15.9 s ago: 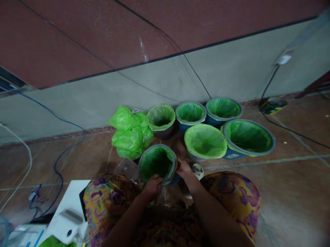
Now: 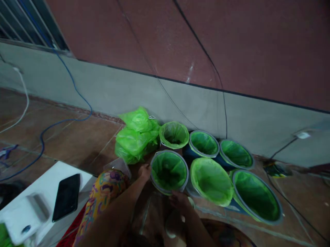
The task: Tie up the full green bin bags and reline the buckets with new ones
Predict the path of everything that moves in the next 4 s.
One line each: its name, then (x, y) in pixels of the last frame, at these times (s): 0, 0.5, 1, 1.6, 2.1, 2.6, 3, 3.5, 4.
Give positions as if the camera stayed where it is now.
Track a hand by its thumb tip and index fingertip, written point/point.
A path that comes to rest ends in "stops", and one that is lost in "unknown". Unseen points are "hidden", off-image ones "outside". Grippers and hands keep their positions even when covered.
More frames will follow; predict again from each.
small blue bucket with grey rim and green liner: (169, 172) (168, 173) (159, 176) (154, 177) (156, 177) (153, 181) (154, 180) (154, 182) (151, 189)
left hand: (152, 166)/(151, 168) (156, 178)/(156, 183) (142, 180)/(141, 178) (157, 198)/(160, 196) (144, 199)/(148, 195) (161, 193)/(164, 185) (156, 202)/(161, 197) (154, 203)/(159, 196) (168, 203)/(166, 198)

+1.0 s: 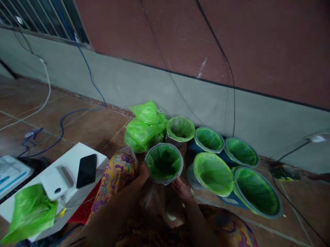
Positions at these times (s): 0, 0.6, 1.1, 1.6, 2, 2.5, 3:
small blue bucket with grey rim and green liner: (164, 164) (160, 164) (161, 164) (159, 166) (160, 166) (160, 168) (157, 173)
left hand: (149, 166)/(148, 164) (161, 182)/(164, 181) (150, 181)/(153, 179) (166, 178)/(168, 172) (161, 185)/(165, 181) (159, 185)/(163, 180) (172, 187)/(170, 183)
right hand: (177, 177)/(175, 177) (173, 175)/(174, 176) (174, 173)/(175, 174) (170, 175)/(171, 175) (174, 172)/(176, 174) (174, 172)/(175, 175) (178, 170)/(175, 174)

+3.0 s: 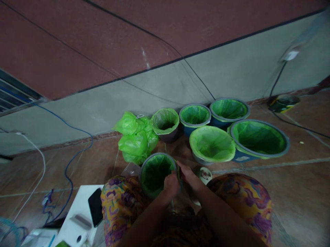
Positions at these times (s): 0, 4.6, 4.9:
small blue bucket with grey rim and green liner: (159, 175) (170, 153) (170, 153)
black smartphone: (96, 207) hidden (114, 215)
right hand: (176, 161)/(176, 165) (139, 187)/(147, 178) (123, 187)/(113, 190)

